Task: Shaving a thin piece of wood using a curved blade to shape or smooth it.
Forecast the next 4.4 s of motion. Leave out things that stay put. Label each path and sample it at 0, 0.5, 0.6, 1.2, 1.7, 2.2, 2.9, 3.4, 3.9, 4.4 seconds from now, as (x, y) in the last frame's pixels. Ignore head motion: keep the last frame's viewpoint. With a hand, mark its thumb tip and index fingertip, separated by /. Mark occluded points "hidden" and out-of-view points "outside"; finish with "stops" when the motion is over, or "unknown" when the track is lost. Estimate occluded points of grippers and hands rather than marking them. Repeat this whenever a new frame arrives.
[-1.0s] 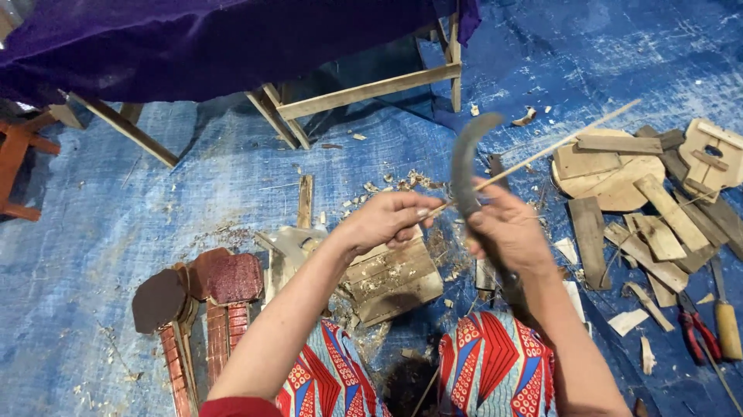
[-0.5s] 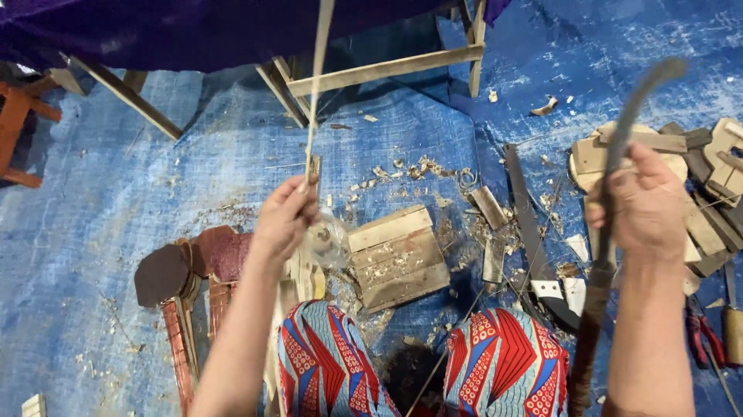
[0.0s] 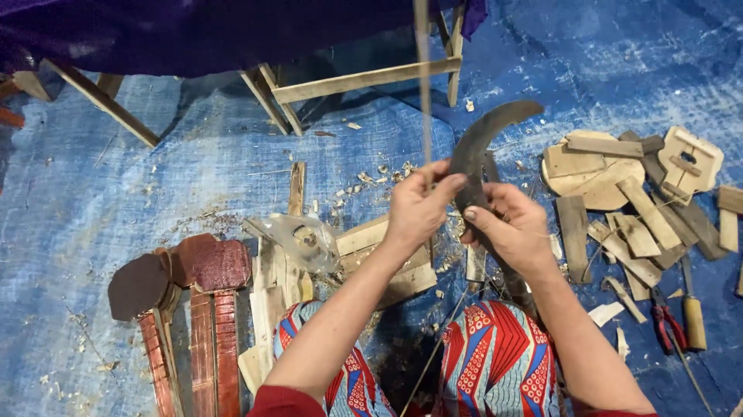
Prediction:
curved sickle-like blade: (470, 189) (439, 208) (437, 209) (467, 213) (487, 217) (486, 221) (470, 220) (454, 243) (447, 247) (443, 261)
long thin wooden stick: (425, 104) (397, 97) (385, 91) (311, 115) (446, 202) (455, 202) (330, 216) (383, 216) (399, 224) (327, 256)
left hand: (458, 175)/(455, 169) (427, 176)/(424, 174) (416, 172)/(413, 174) (398, 164)/(411, 149) (364, 215)/(364, 210) (298, 250)/(292, 243) (240, 205)/(289, 197) (376, 213)/(385, 215) (398, 220)/(395, 220) (428, 228)/(423, 226)
right hand: (470, 211)/(477, 190) (497, 199)/(527, 158) (494, 206)/(520, 171) (467, 240)/(458, 222) (488, 236)/(479, 186) (498, 235)/(486, 189) (470, 235)/(463, 207) (454, 279)/(458, 201) (447, 275)/(451, 209) (439, 293)/(444, 220)

